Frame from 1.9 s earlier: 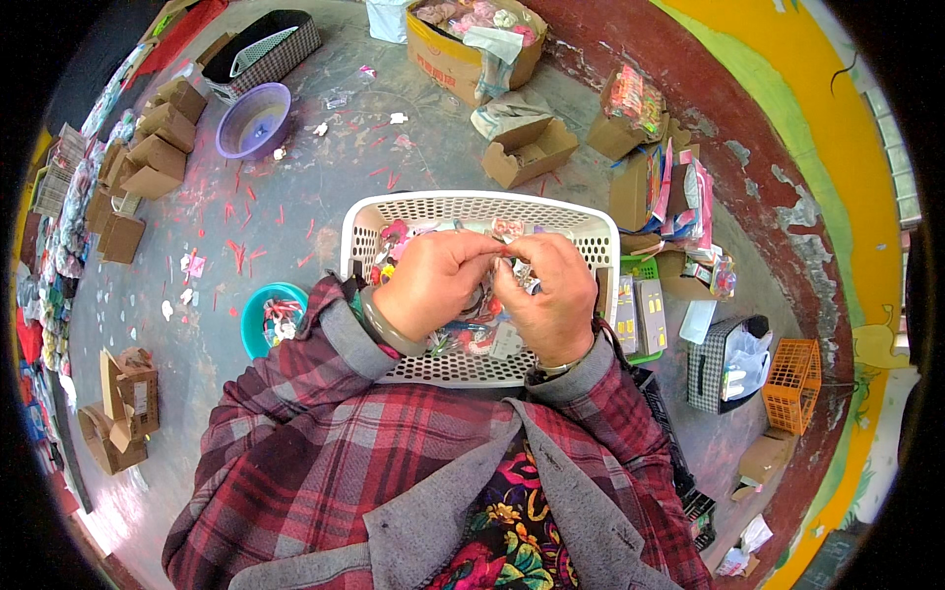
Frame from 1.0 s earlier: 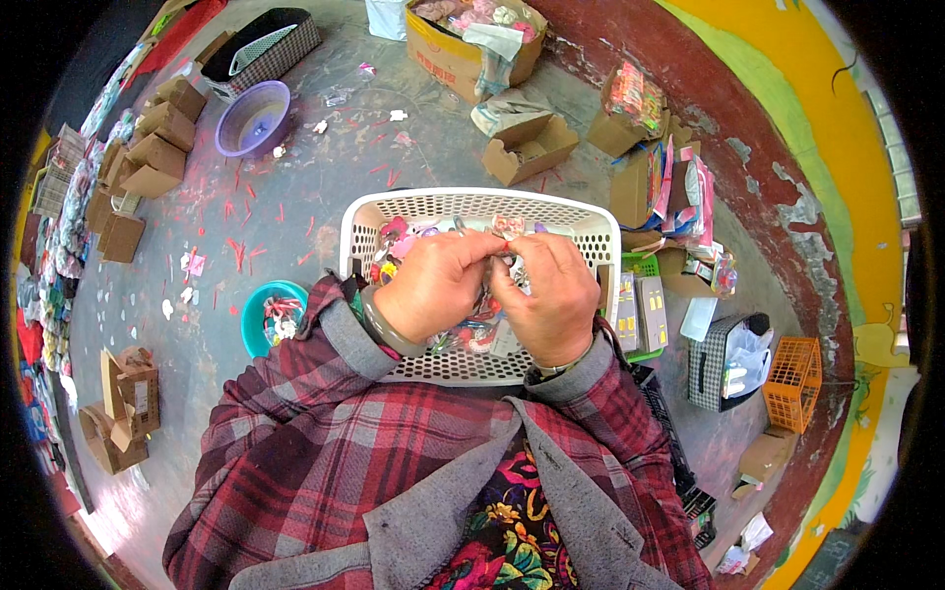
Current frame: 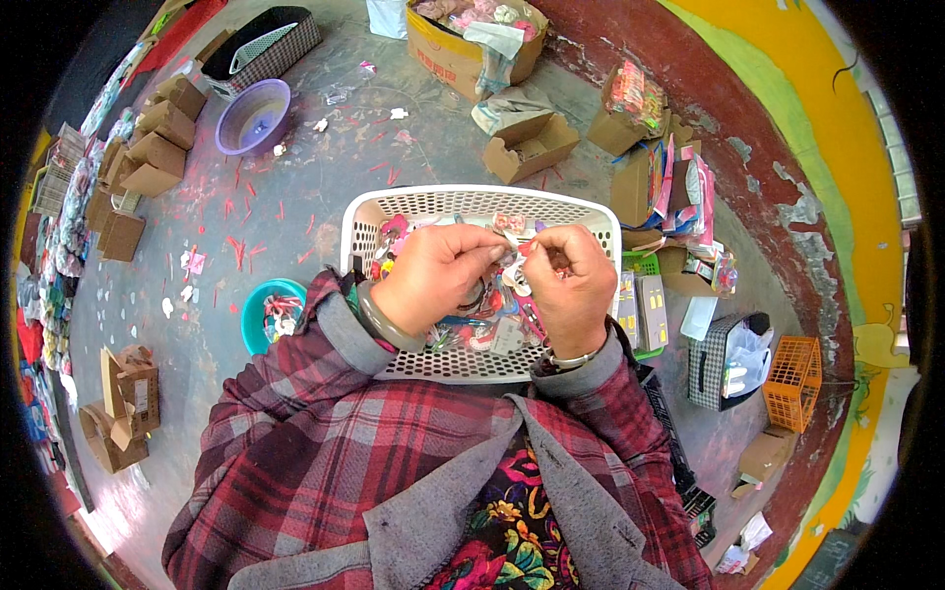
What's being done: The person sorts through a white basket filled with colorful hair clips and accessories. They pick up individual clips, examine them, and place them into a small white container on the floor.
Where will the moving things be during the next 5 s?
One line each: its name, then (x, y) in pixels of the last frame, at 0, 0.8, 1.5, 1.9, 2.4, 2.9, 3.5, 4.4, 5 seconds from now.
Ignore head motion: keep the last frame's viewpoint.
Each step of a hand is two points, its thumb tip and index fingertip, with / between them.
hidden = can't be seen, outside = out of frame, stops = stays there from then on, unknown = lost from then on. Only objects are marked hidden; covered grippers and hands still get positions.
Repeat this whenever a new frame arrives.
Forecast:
purple hair clip with green bead in clear wrapper: (503, 255) (489, 245) (485, 244) (488, 246) (485, 247) (493, 249) (492, 249) (505, 258) (505, 264)
tiny red hair clip: (532, 245) (674, 285) (607, 350) hidden hidden hidden hidden hidden hidden
left hand: (495, 255)/(503, 249) (470, 234)/(486, 235) (468, 233)/(483, 232) (470, 232)/(485, 232) (470, 233)/(484, 233) (476, 235)/(490, 235) (475, 236)/(489, 236) (495, 248)/(506, 243) (492, 244)/(511, 245)
right hand: (533, 252)/(539, 245) (681, 281)/(679, 277) (606, 354)/(607, 346) (616, 350)/(607, 348) (615, 354)/(595, 350) (607, 361)/(597, 359) (671, 330)/(659, 322) (526, 254)/(521, 249) (531, 261)/(522, 241)

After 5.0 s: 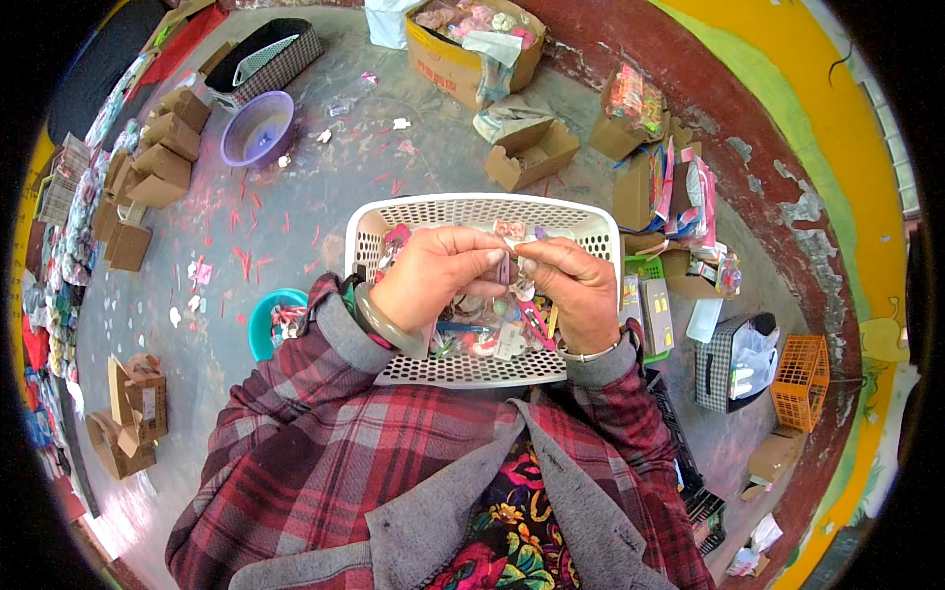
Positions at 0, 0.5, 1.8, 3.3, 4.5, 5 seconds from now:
purple hair clip with green bead in clear wrapper: (505, 270) (505, 273) (507, 272) (524, 283) (526, 253) (528, 244)
left hand: (492, 251)/(511, 251) (487, 251)/(508, 249) (493, 251)/(511, 252) (511, 264)/(513, 268) (491, 244)/(496, 246) (485, 231)/(492, 236)
right hand: (530, 267)/(521, 248) (537, 273)/(522, 262) (531, 263)/(528, 268) (550, 252)/(536, 260) (566, 243)/(549, 241) (575, 239)/(558, 242)

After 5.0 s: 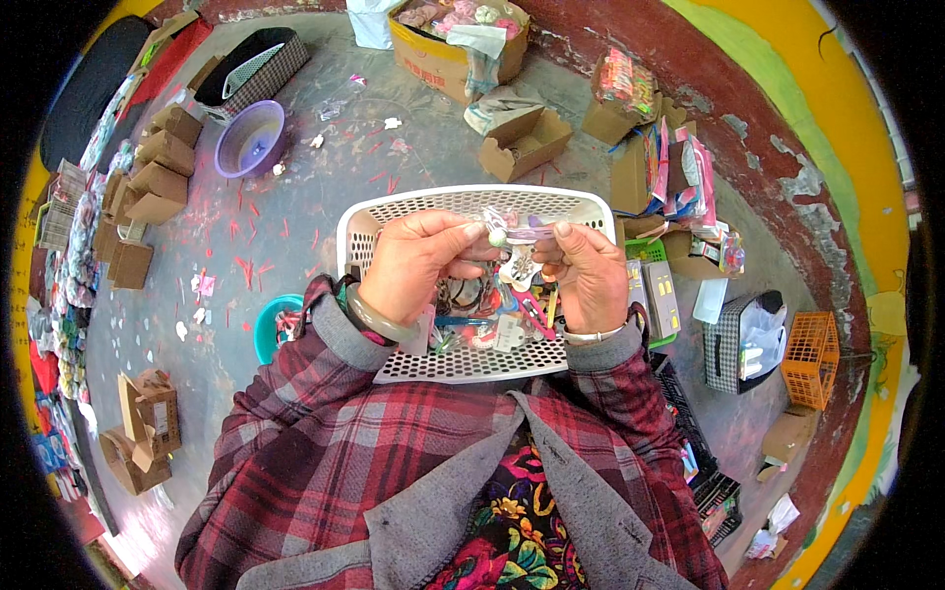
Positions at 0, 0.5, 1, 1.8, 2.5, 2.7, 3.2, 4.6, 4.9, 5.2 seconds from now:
purple hair clip with green bead in clear wrapper: (518, 233) (523, 236) (524, 236) (514, 244) (517, 249) (515, 248) (498, 225) (503, 240) (509, 236) (519, 233)
left hand: (473, 223)/(482, 227) (486, 252)/(495, 252) (492, 260)/(502, 246) (494, 260)/(501, 260) (486, 252)/(492, 250) (482, 251)/(487, 254) (467, 234)/(473, 234) (473, 216)/(489, 228) (472, 209)/(492, 217) (485, 245)/(491, 253)
right hand: (567, 225)/(550, 229) (570, 225)/(555, 228) (571, 225)/(553, 225) (553, 236)/(538, 246) (557, 233)/(540, 234) (556, 234)/(539, 240) (548, 232)/(527, 238) (547, 238)/(534, 242) (555, 233)/(541, 238) (567, 233)/(552, 238)

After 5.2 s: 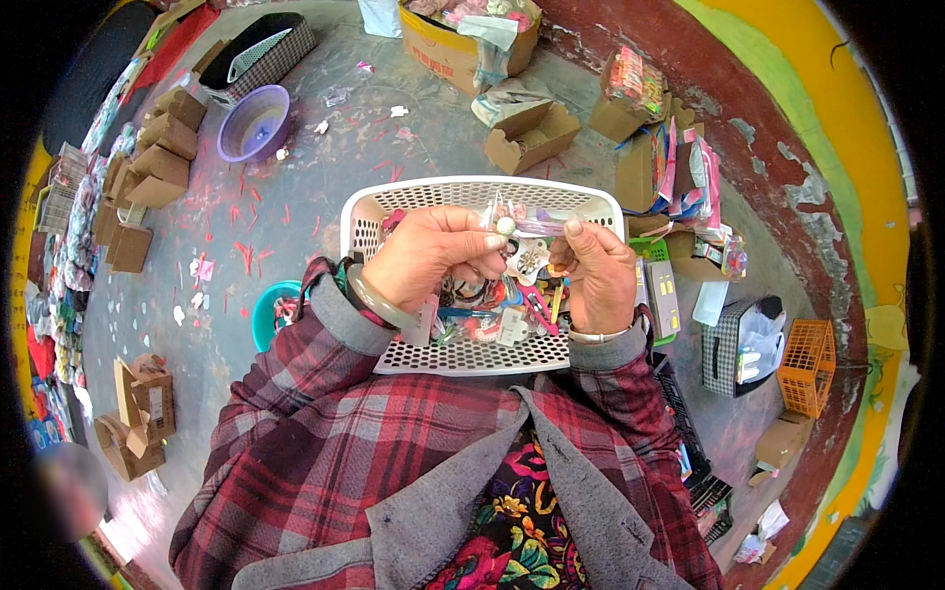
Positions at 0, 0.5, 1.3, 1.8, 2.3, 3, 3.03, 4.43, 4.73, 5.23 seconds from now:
purple hair clip with green bead in clear wrapper: (529, 226) (530, 227) (518, 231) (530, 230) (517, 234) (527, 225) (526, 225) (700, 224) (648, 279) (598, 248)
left hand: (493, 236)/(499, 245) (493, 242)/(496, 243) (491, 249)/(492, 251) (499, 248)/(508, 232) (491, 217)/(504, 231) (493, 241)/(503, 216) (492, 244)/(501, 217) (411, 209)/(434, 216) (412, 213)/(430, 222) (425, 192)/(447, 202)
right hand: (577, 227)/(561, 232) (578, 223)/(564, 230) (555, 240)/(541, 244) (564, 233)/(551, 239) (547, 241)/(538, 247) (571, 226)/(560, 237) (572, 225)/(560, 236) (709, 257)/(700, 252) (651, 284)/(647, 284) (648, 260)/(645, 255)

